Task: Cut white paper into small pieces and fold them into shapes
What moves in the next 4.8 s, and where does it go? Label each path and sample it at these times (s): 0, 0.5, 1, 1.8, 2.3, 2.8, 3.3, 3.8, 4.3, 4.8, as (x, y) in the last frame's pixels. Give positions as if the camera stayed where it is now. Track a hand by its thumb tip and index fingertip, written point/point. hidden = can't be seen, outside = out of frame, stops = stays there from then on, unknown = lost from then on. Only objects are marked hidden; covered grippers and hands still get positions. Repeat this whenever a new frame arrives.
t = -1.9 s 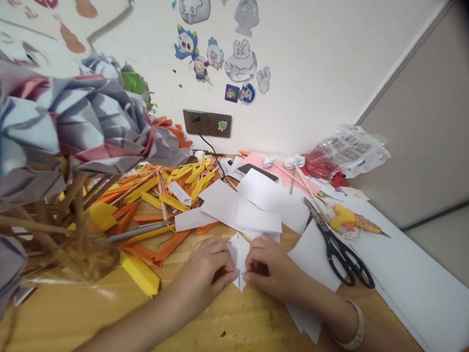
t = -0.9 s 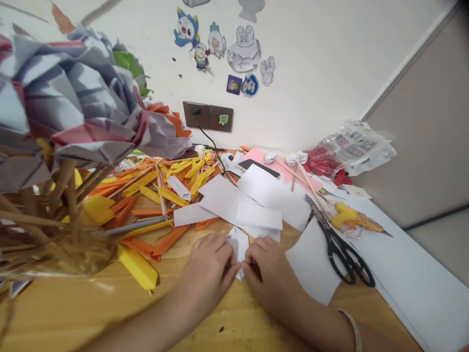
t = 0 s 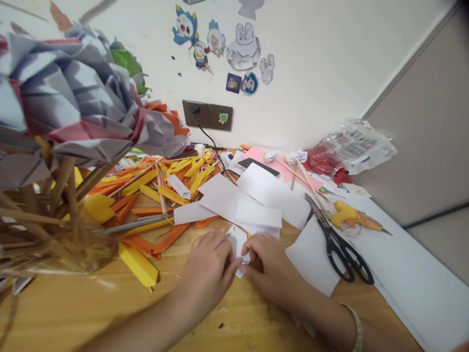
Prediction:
left hand: (236, 259)/(231, 266) (236, 258)/(231, 267) (238, 260)/(230, 266) (225, 247)/(223, 237) (225, 255)/(227, 257) (224, 249)/(225, 256) (224, 244)/(223, 251) (224, 245)/(220, 253) (224, 244)/(218, 250) (223, 242)/(226, 243)
right hand: (247, 266)/(245, 259) (246, 276)/(242, 259) (246, 262)/(248, 257) (245, 273)/(242, 251) (253, 252)/(256, 258) (253, 250)/(254, 257) (253, 244)/(252, 251) (244, 252)/(233, 253) (269, 256)/(250, 258) (262, 253)/(249, 254)

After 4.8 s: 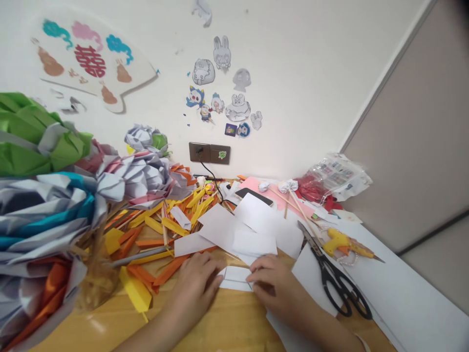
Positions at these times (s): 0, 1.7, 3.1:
small folded white paper piece: (236, 278) (233, 292) (238, 294)
right hand: (259, 284)/(246, 286) (242, 278)/(253, 281) (245, 283)/(245, 283)

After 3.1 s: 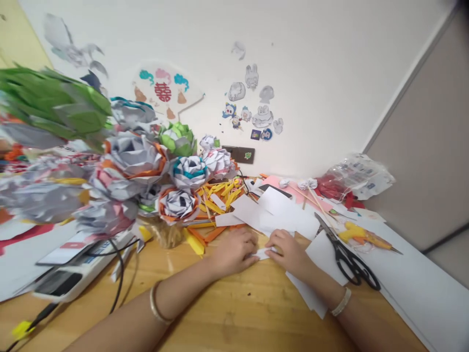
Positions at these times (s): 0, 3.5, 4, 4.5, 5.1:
small folded white paper piece: (262, 254) (257, 240) (255, 240) (289, 230) (271, 228)
right hand: (267, 250)/(268, 250) (271, 241)/(263, 243) (271, 242)/(264, 247) (273, 240)/(267, 245) (277, 228)/(276, 230)

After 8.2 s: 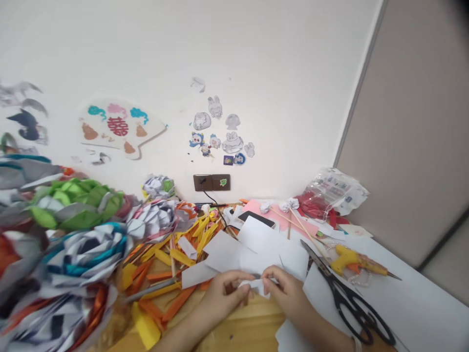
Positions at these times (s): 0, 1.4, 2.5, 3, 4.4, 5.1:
left hand: (253, 286)/(255, 282) (250, 294)/(250, 291) (250, 295)/(252, 296) (252, 290)/(254, 298) (250, 282)/(243, 299) (250, 282)/(247, 294)
right hand: (264, 280)/(263, 288) (258, 293)/(262, 295) (258, 292)/(263, 297) (260, 293)/(265, 298) (269, 272)/(261, 270) (311, 193)/(277, 197)

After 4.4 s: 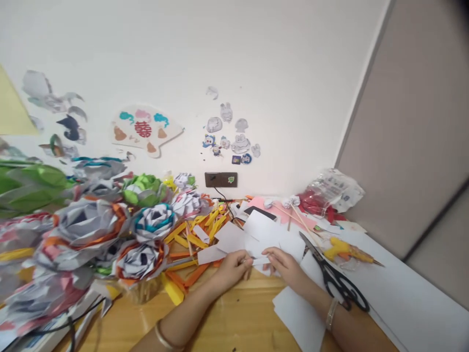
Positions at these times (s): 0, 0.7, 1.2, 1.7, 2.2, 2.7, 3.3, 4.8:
small folded white paper piece: (259, 261) (263, 259) (263, 261) (263, 263) (259, 260) (252, 259) (248, 260) (248, 260)
left hand: (253, 260)/(247, 273) (253, 261)/(250, 270) (251, 263)/(251, 272) (251, 265)/(253, 274) (250, 258)/(246, 268) (249, 252)/(244, 265) (245, 249)/(244, 265) (247, 249)/(248, 264)
right hand: (269, 254)/(262, 253) (301, 188)/(276, 190) unknown

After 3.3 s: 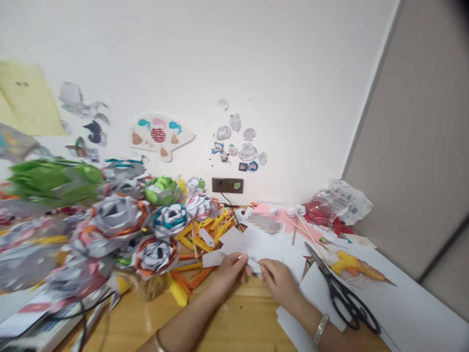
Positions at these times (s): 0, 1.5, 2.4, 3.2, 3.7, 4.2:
small folded white paper piece: (253, 265) (252, 265) (237, 263) (237, 252) (242, 254) (243, 257)
small white paper rectangle: (267, 255) (267, 255) (267, 255) (259, 262) stops
left hand: (250, 253)/(249, 269) (252, 253)/(252, 268) (242, 249)/(244, 257) (245, 251)/(246, 261) (250, 251)/(250, 267) (255, 258)/(251, 268)

